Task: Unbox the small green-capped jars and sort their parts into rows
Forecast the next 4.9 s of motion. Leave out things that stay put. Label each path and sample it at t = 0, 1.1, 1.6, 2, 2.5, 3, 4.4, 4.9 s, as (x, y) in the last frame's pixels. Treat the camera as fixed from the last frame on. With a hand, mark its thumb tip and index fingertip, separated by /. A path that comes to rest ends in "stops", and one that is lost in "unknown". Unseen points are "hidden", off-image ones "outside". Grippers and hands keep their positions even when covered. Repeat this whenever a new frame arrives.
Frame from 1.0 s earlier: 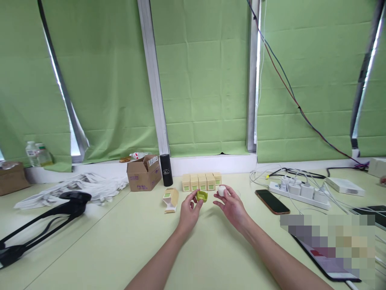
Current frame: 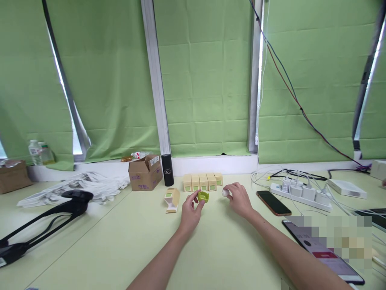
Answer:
green jar cap: (203, 196) (203, 195) (208, 197) (210, 199) stops
left hand: (203, 200)/(200, 191) (204, 200)/(200, 192) (207, 198)/(208, 202) (207, 199)/(205, 194) (206, 202)/(209, 200) (206, 202)/(208, 202) (210, 206)/(209, 205) (208, 204)/(208, 199)
right hand: (230, 195)/(223, 192) (220, 202)/(214, 192) (210, 207)/(210, 194) (211, 207)/(212, 195) (213, 208)/(211, 196) (212, 209)/(209, 197) (212, 211)/(208, 197) (212, 209)/(210, 194)

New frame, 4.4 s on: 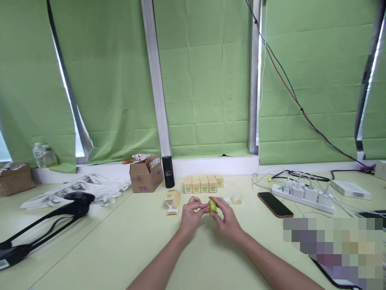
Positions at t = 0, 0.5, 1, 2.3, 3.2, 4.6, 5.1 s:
green jar cap: (212, 206) (212, 203) (212, 204) (211, 203) (211, 205) (211, 204) (206, 199)
tiny yellow plastic piece: (206, 206) (207, 203) hidden hidden hidden (212, 205) (218, 197)
left hand: (211, 208)/(210, 207) (208, 206)/(209, 201) (206, 205)/(208, 206) (210, 205)/(209, 195) (208, 211)/(210, 200) (208, 210)/(210, 199) (203, 206)/(203, 195)
right hand: (213, 212)/(208, 199) (213, 210)/(210, 195) (213, 210)/(211, 198) (218, 211)/(212, 193) (218, 205)/(210, 204) (218, 205)/(214, 211) (223, 197)/(220, 199)

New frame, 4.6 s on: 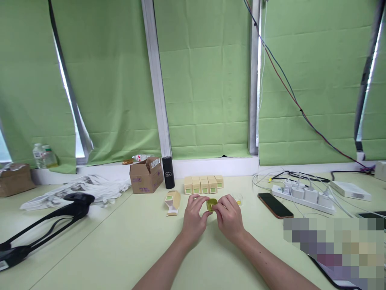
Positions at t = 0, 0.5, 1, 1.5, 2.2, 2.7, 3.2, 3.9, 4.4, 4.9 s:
green jar cap: (211, 205) (206, 200) (201, 197) (199, 196) (192, 193) (189, 191) (195, 203) stops
tiny yellow plastic piece: (212, 206) (219, 198) hidden hidden (209, 204) stops
left hand: (208, 211)/(210, 200) (203, 207)/(204, 196) (199, 203)/(198, 194) (197, 199)/(197, 200) (190, 195)/(192, 198) (190, 196)/(191, 197) (196, 205)/(197, 212) (192, 205)/(195, 204) (197, 213)/(198, 216) (197, 217)/(199, 217)
right hand: (219, 206)/(214, 212) (223, 198)/(220, 200) (223, 193)/(220, 195) (213, 203)/(210, 206) (215, 220)/(211, 222) (215, 220)/(211, 223) (214, 220)/(210, 223) (214, 220)/(210, 222) (223, 190)/(220, 187) (224, 185)/(220, 176)

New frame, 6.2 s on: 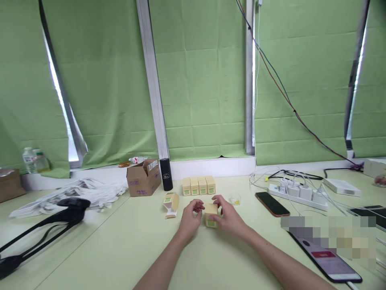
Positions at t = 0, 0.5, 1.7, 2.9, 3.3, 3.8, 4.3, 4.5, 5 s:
small yellow carton with green label: (211, 215) (211, 214) (213, 213) (211, 207) stops
left hand: (200, 212)/(203, 205) (201, 216)/(207, 202) (213, 219)/(207, 206) (208, 209)/(213, 207) (210, 211)/(215, 206) (210, 213)/(214, 204) stops
right hand: (214, 216)/(212, 200) (217, 223)/(215, 203) (227, 213)/(223, 205) (219, 213)/(217, 201) (219, 215)/(217, 200) (218, 213)/(218, 200) (219, 213)/(219, 200) (219, 213)/(219, 200) (222, 212)/(220, 200)

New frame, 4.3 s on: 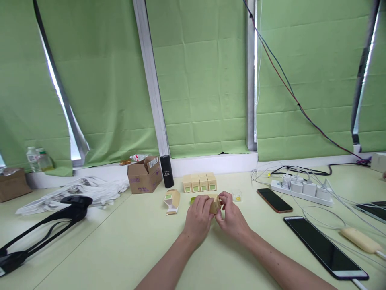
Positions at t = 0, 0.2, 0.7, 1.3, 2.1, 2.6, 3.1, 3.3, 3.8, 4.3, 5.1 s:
small yellow carton with green label: (213, 206) (213, 206) (214, 206) (211, 205) (209, 203) (209, 203) (210, 205) (210, 205) (208, 200) (206, 196) (197, 192)
green-capped clear jar: hidden hidden hidden hidden (210, 203) (210, 203) (215, 205) (214, 205) (216, 200) (226, 200) (215, 219)
left hand: (209, 210)/(214, 201) (209, 210)/(215, 200) (209, 212)/(214, 200) (210, 210)/(211, 201) (209, 211)/(210, 192) (208, 210)/(209, 191) (210, 211)/(216, 195) (211, 210)/(217, 195) (206, 207)/(211, 192) (202, 204)/(203, 188) (191, 191)/(189, 188)
right hand: (219, 210)/(219, 197) (219, 210)/(219, 197) (222, 208)/(221, 197) (231, 196)/(230, 188) (226, 202)/(216, 193) (223, 202)/(217, 198) (220, 204)/(217, 207) (218, 204)/(217, 208) (223, 197)/(222, 201) (230, 191)/(230, 195) (218, 208)/(217, 211)

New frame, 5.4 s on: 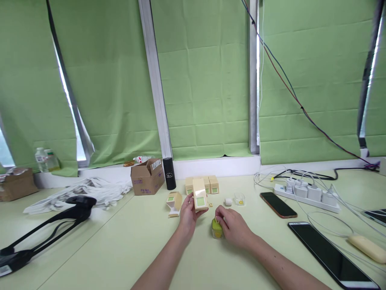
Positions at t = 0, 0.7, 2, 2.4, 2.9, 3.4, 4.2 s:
small yellow carton with green label: (200, 196) (210, 200) (215, 200) stops
left hand: (194, 196)/(194, 193) (205, 199)/(207, 196) (215, 210)/(211, 194) (214, 210)/(210, 195) (215, 213)/(210, 195) (214, 210)/(211, 196) (211, 204)/(211, 196)
right hand: (221, 217)/(218, 220) (217, 207)/(214, 205) (220, 203)/(217, 200) (218, 205)/(216, 200) (217, 205)/(216, 201) (220, 201)/(217, 202) (221, 200)/(217, 205)

